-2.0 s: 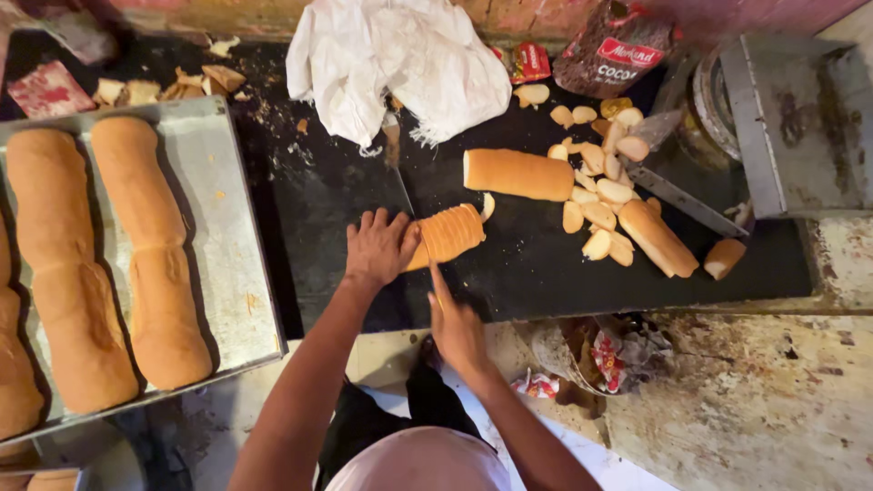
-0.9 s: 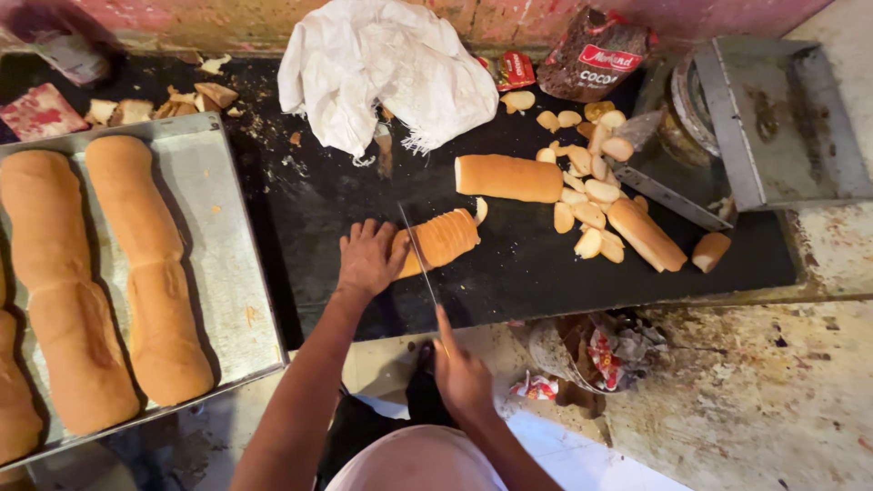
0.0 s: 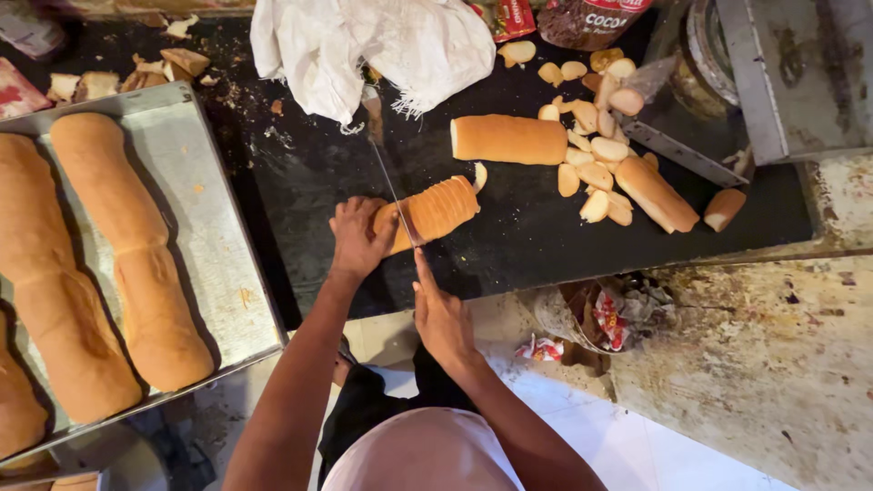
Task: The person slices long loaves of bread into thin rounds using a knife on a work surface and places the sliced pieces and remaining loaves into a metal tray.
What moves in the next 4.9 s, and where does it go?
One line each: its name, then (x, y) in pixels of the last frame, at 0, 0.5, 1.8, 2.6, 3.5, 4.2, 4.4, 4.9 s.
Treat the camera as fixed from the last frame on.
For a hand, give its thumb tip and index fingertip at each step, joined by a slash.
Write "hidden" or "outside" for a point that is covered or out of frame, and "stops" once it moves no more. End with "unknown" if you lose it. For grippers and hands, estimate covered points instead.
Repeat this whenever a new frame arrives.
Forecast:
long knife with yellow-green handle: (401, 213) (398, 215) (404, 245) (389, 209) (407, 257) (394, 247) (380, 222) (377, 210)
left hand: (395, 220)/(385, 205) (393, 220)/(383, 207) (388, 224)/(376, 207) (386, 219)/(373, 203) (387, 226)/(374, 210) (378, 224)/(370, 212) stops
right hand: (415, 289)/(422, 249) (418, 292)/(422, 254) (420, 316)/(424, 274) (405, 288)/(411, 245) (428, 332)/(430, 297) (417, 327)/(419, 287) (402, 295)/(406, 256) (400, 295)/(404, 254)

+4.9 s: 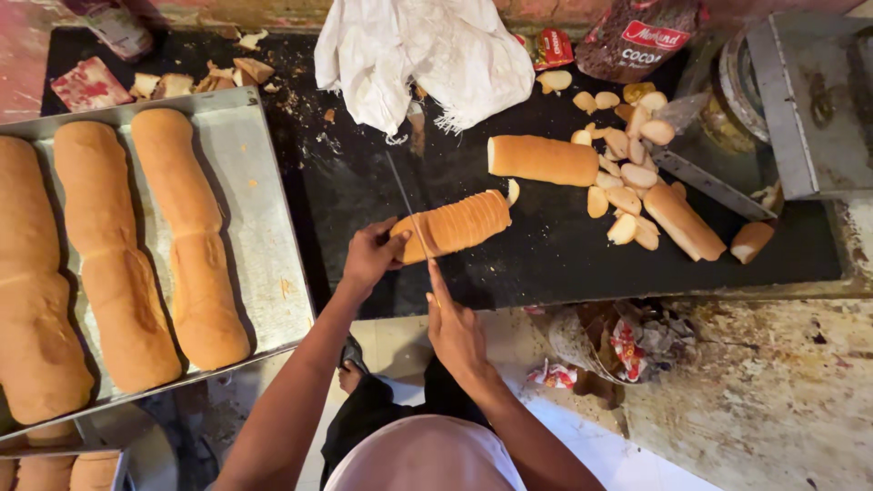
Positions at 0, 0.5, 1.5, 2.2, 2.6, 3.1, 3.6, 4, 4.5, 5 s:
long knife with yellow-green handle: (413, 218) (409, 223) (408, 223) (405, 235) (404, 236) (401, 225) (406, 252) (404, 255) (433, 211) (492, 185)
left hand: (407, 233)/(401, 221) (404, 233)/(397, 221) (399, 236)/(395, 224) (398, 237)/(394, 226) (397, 238)/(394, 226) (392, 239)/(397, 227) (392, 238)/(395, 229) (390, 241)/(392, 229) (389, 240)/(377, 224) (384, 226)/(375, 216)
right hand: (428, 301)/(436, 262) (421, 301)/(429, 259) (417, 305)/(426, 265) (418, 322)/(426, 281) (414, 312)/(421, 272) (409, 305)/(417, 265) (413, 335)/(420, 294) (413, 333)/(418, 291) (453, 273)/(462, 237) (486, 244)/(496, 178)

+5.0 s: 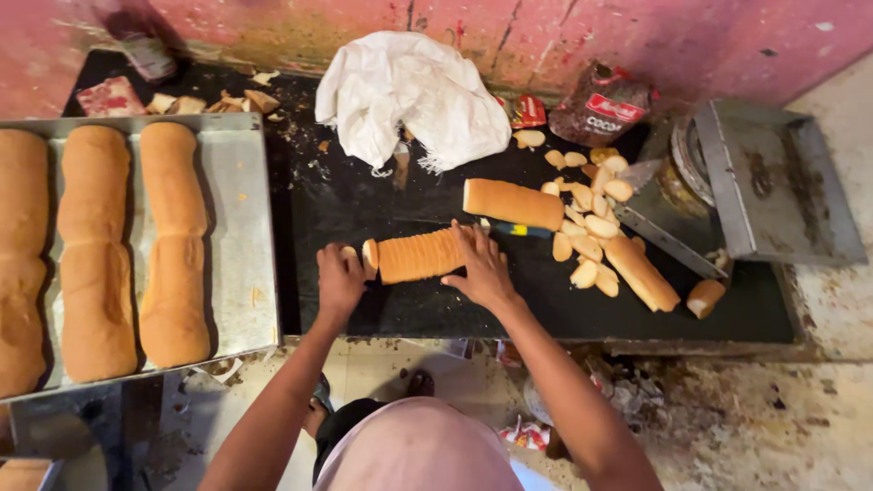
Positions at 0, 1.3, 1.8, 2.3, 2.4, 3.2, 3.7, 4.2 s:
long knife with yellow-green handle: (471, 224) (471, 224) (471, 224) (471, 224) (471, 224) (473, 247) (543, 327) (597, 332)
short bread loaf piece: (416, 255) (202, 282) (232, 313) stops
short bread loaf piece: (513, 203) (513, 203) (513, 203) (513, 203) (513, 203) (513, 203) (513, 221) (404, 275)
long whole bread loaf: (176, 239) (176, 239) (189, 261) (166, 244) (162, 243) (413, 134) stops
left hand: (350, 256)/(344, 247) (185, 325)/(199, 325) (160, 342)/(94, 304) (192, 357)/(122, 310) (193, 360)/(123, 312) (424, 231)/(433, 191) (519, 245)/(546, 197) (428, 266)/(397, 270)
right hand: (444, 282)/(457, 221) (209, 238)/(174, 228) (169, 212)/(184, 182) (110, 221)/(163, 203) (109, 223)/(170, 194) (522, 244)/(522, 222) (582, 356)/(588, 339) (557, 398)/(567, 391)

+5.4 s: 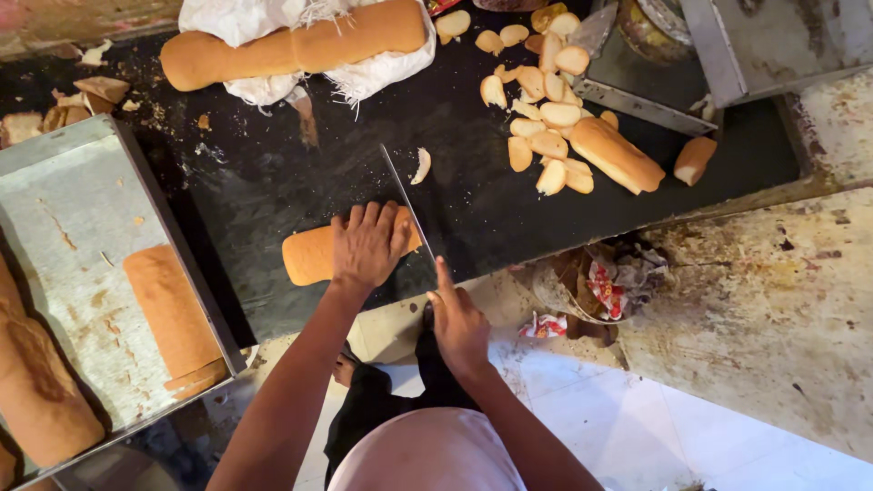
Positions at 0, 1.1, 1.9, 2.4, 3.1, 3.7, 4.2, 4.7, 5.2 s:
long knife with yellow-green handle: (413, 218) (420, 230) (411, 219) (409, 215) (409, 214) (419, 243) (413, 224) (402, 219) (402, 217)
crescent-shaped bread end slice: hidden (434, 215) (458, 176) stops
left hand: (404, 225)/(392, 206) (407, 231)/(393, 208) (402, 228)/(388, 208) (402, 229)/(388, 211) (396, 227)/(384, 209) (396, 231)/(384, 212) (396, 231)/(379, 210) stops
right hand: (431, 296)/(440, 261) (440, 305)/(442, 266) (427, 299)/(427, 261) (425, 293)/(425, 255) (422, 297)/(424, 258) (432, 319)/(432, 283) (427, 306)/(429, 270) (418, 299)/(420, 264) (418, 301)/(419, 266)

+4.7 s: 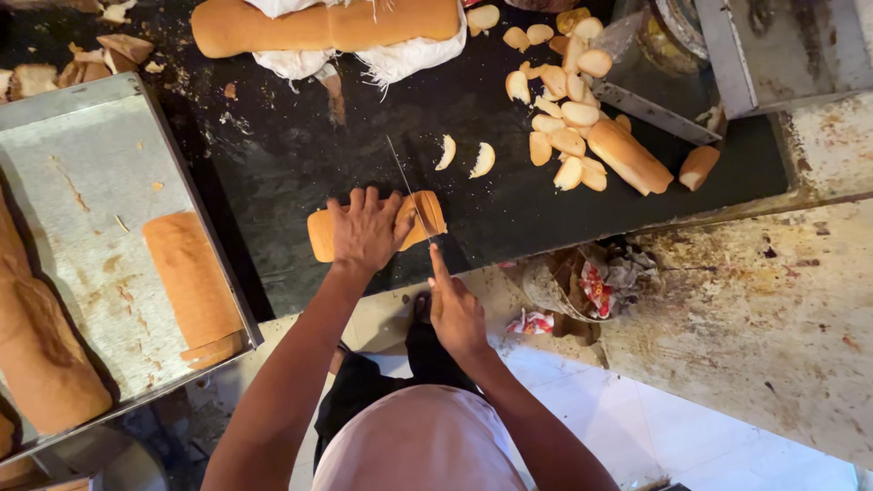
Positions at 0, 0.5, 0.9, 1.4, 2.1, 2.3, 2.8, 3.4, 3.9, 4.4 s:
long knife with yellow-green handle: (416, 205) (413, 203) (419, 205) (411, 205) (423, 256) (419, 218) (408, 212) (407, 214) (406, 212) (413, 233)
right hand: (433, 283)/(437, 247) (430, 285)/(434, 251) (437, 289)/(442, 251) (426, 285)/(432, 245) (435, 328)/(441, 290) (433, 303)/(438, 267) (422, 292)/(429, 253) (419, 297)/(426, 260) (416, 291)/(425, 251) (418, 310)/(426, 269)

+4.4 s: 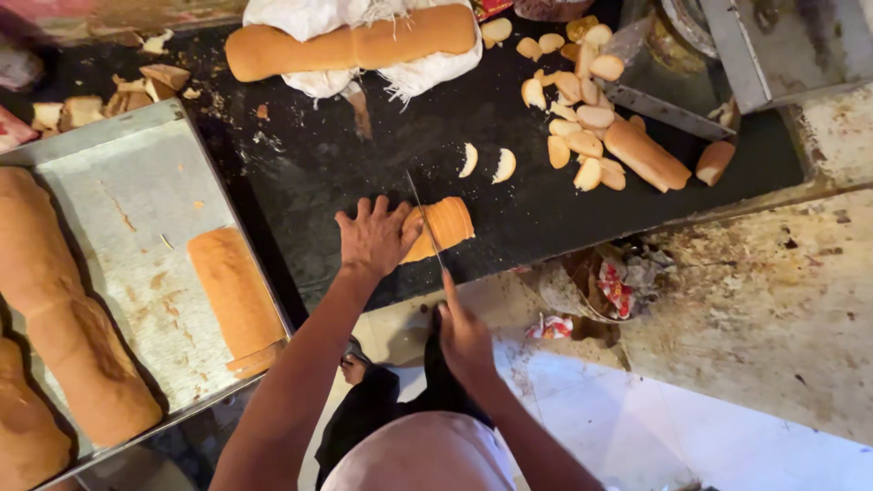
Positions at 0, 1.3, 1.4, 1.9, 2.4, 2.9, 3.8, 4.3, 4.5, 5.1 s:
long knife with yellow-green handle: (432, 236) (421, 208) (429, 237) (425, 218) (433, 259) (424, 234) (408, 209) (414, 212) (413, 216) (405, 217)
short bread loaf piece: (409, 233) (410, 227) (413, 230) (418, 233) (415, 229) (416, 232) (413, 227) (429, 226) stops
right hand: (441, 310)/(446, 270) (432, 288)/(441, 251) (437, 308)/(445, 271) (431, 298)/(441, 257) (439, 336)/(450, 296) (431, 307)/(440, 271) (419, 295)/(427, 255) (418, 293)/(429, 254) (416, 293)/(428, 253) (410, 294)/(421, 254)

